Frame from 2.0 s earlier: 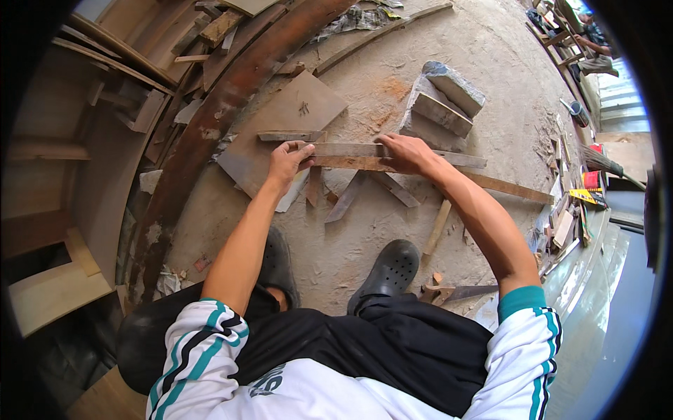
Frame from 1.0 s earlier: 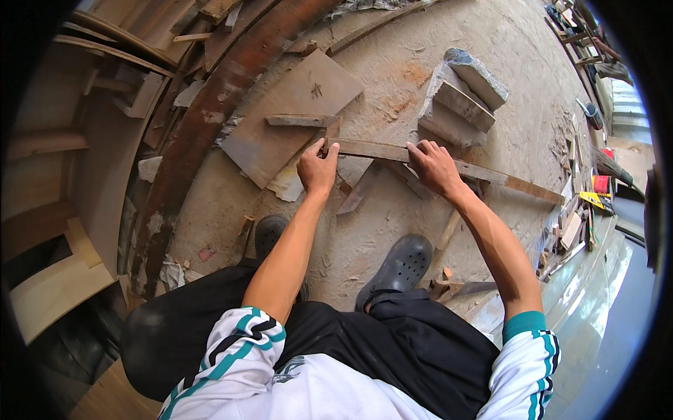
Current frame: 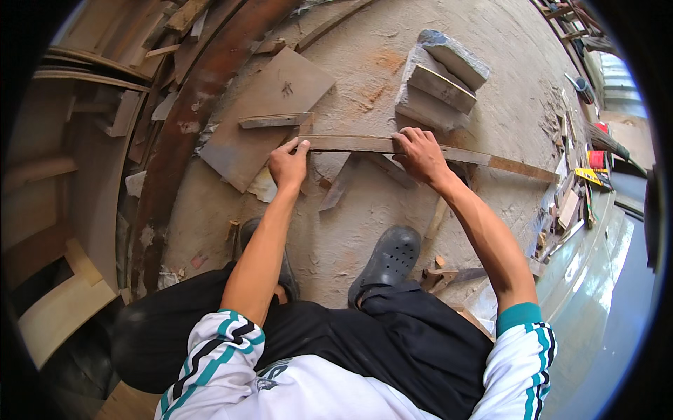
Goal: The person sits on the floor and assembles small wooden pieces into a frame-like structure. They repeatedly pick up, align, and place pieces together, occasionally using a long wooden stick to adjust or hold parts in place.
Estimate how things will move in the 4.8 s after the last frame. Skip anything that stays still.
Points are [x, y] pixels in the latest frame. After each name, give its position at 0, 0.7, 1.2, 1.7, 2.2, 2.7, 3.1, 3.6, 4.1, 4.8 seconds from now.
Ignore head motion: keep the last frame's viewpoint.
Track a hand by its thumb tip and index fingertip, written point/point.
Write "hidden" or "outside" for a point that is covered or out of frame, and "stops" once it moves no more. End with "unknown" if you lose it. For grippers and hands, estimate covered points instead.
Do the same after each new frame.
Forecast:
left hand: [307, 142]/[296, 139] [302, 143]/[292, 143] [296, 142]/[292, 143] [303, 150]/[297, 146] [302, 149]/[295, 145] [303, 149]/[296, 145] [303, 150]/[295, 146] [300, 151]/[293, 146] stops
right hand: [398, 158]/[396, 136] [423, 160]/[424, 144] [427, 162]/[431, 148] [424, 161]/[426, 142] [422, 162]/[423, 143] [423, 163]/[423, 143] [423, 163]/[423, 143] [422, 163]/[423, 144] [429, 165]/[432, 145] [434, 166]/[434, 141]

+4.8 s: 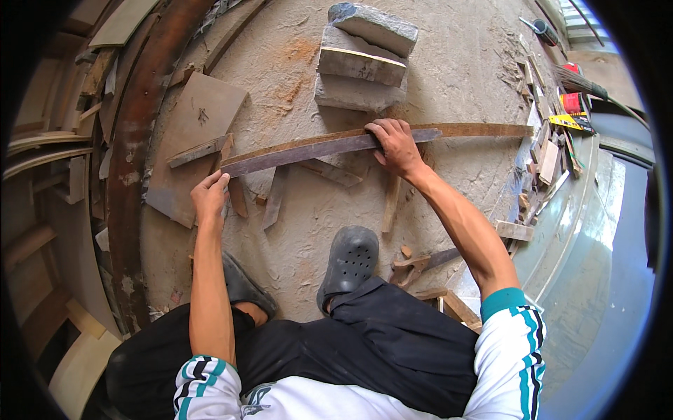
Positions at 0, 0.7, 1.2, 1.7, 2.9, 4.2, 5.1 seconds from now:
right hand: [377, 151]/[368, 125] [371, 150]/[370, 132] [371, 151]/[367, 131] [370, 152]/[365, 131] [371, 151]/[367, 131] [369, 139]/[369, 135] [368, 135]/[371, 131]

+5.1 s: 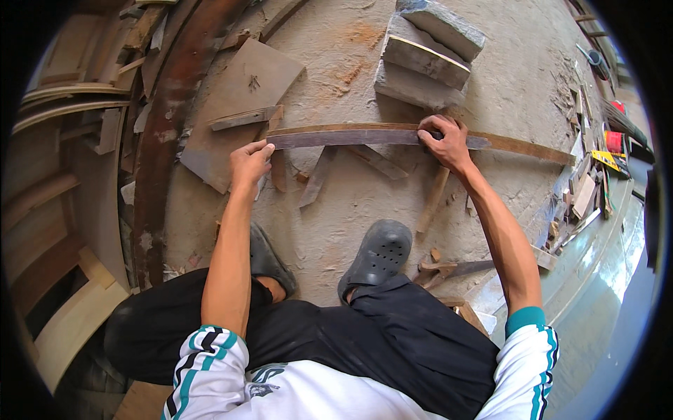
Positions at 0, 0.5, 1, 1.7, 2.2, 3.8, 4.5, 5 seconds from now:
thin grey-purple wooden strip: [374, 136] [376, 135] [371, 132] [384, 132] [389, 142] [378, 131] stops
left hand: [271, 145]/[267, 141] [272, 143]/[266, 138] [275, 142]/[267, 137] [394, 154]/[399, 119] [413, 130]/[403, 118] [349, 127]/[347, 119] stops
right hand: [421, 131]/[424, 128] [422, 130]/[422, 127] [421, 129]/[421, 124] [431, 130]/[428, 124] [428, 135]/[436, 132] [410, 126]/[414, 122] [398, 130]/[406, 127] [399, 129]/[402, 124]

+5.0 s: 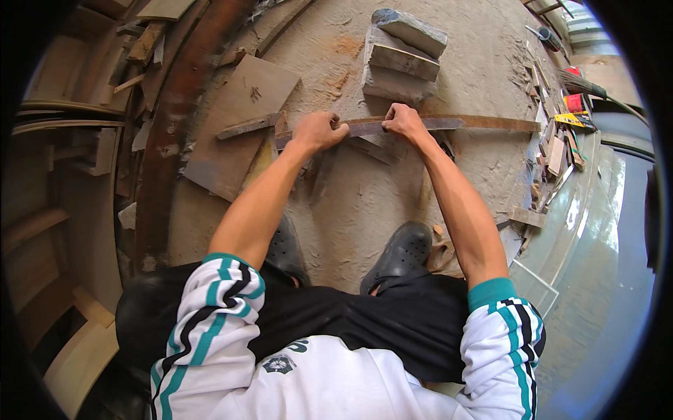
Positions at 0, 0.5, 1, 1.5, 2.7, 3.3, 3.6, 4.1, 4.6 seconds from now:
left hand: [346, 129]/[335, 122] [351, 128]/[333, 127] [371, 125]/[359, 115] [376, 124]/[365, 117] [374, 122]/[364, 117] [372, 122]/[363, 117] stops
right hand: [386, 124]/[387, 120] [385, 125]/[389, 122] [382, 125]/[389, 122] [379, 124]/[382, 121] [395, 145]/[397, 144] [438, 114]/[436, 115] [485, 181]/[483, 182] [510, 185]/[511, 186] [511, 172]/[510, 177]

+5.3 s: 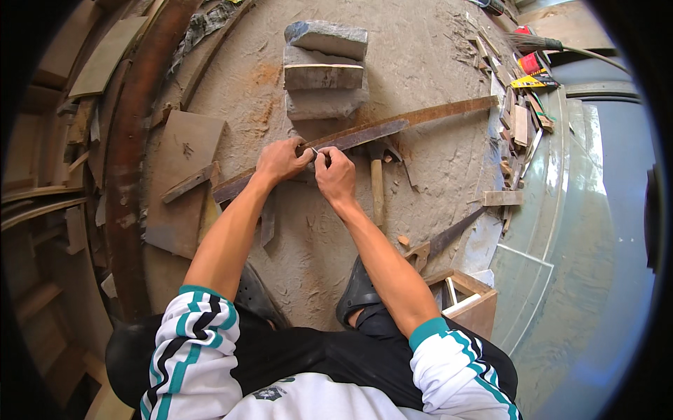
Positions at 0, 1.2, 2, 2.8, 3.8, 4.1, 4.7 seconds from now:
small metal nail: [316, 152] [318, 149] hidden [315, 159] [335, 144] [342, 139] hidden
left hand: [310, 151]/[302, 146] [308, 150]/[300, 145] [309, 151]/[301, 143] [306, 151]/[298, 145] [199, 129]/[209, 134] [266, 142]/[261, 136] [317, 171]/[298, 149]
right hand: [321, 153]/[322, 154] [323, 151]/[324, 151] [325, 172]/[328, 173] [320, 168]/[322, 171] [368, 148]/[367, 145] [344, 147]/[342, 139] [328, 138]/[326, 135]

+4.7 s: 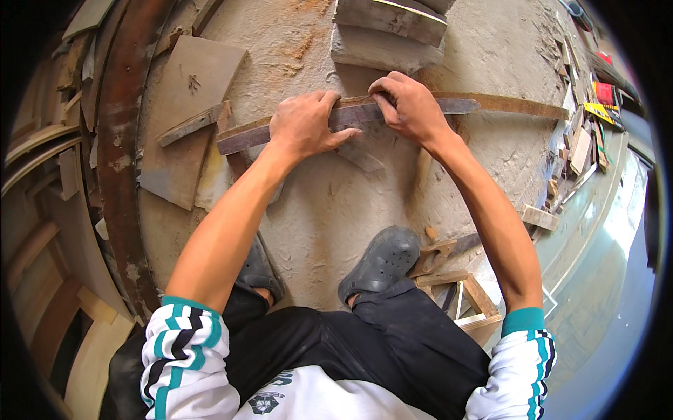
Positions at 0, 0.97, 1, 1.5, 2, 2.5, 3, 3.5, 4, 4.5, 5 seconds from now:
thin grey-purple wooden strip: [349, 114] [348, 111] [348, 110] [347, 107] [347, 114] [327, 119] [292, 104] [241, 142] stops
small metal nail: hidden hidden hidden hidden hidden hidden [264, 166] [367, 129] [358, 119] [353, 126] hidden
left hand: [354, 131]/[335, 98] [341, 123]/[336, 96] [340, 123]/[335, 97] [352, 121]/[334, 89] [351, 124]/[339, 99] [320, 127]/[343, 112] [295, 117]/[299, 129] [226, 150]/[222, 157] [222, 142]/[221, 142] [219, 146]/[221, 145] [221, 147]/[223, 148]
right hand: [377, 96]/[375, 90] [383, 104]/[382, 97] [384, 105]/[383, 97] [376, 95]/[372, 90] [382, 106]/[382, 100] [372, 164]/[374, 157] [273, 163]/[271, 165] [378, 127]/[383, 121] [368, 120]/[370, 116] [359, 128]/[361, 123] [359, 131]/[361, 127]

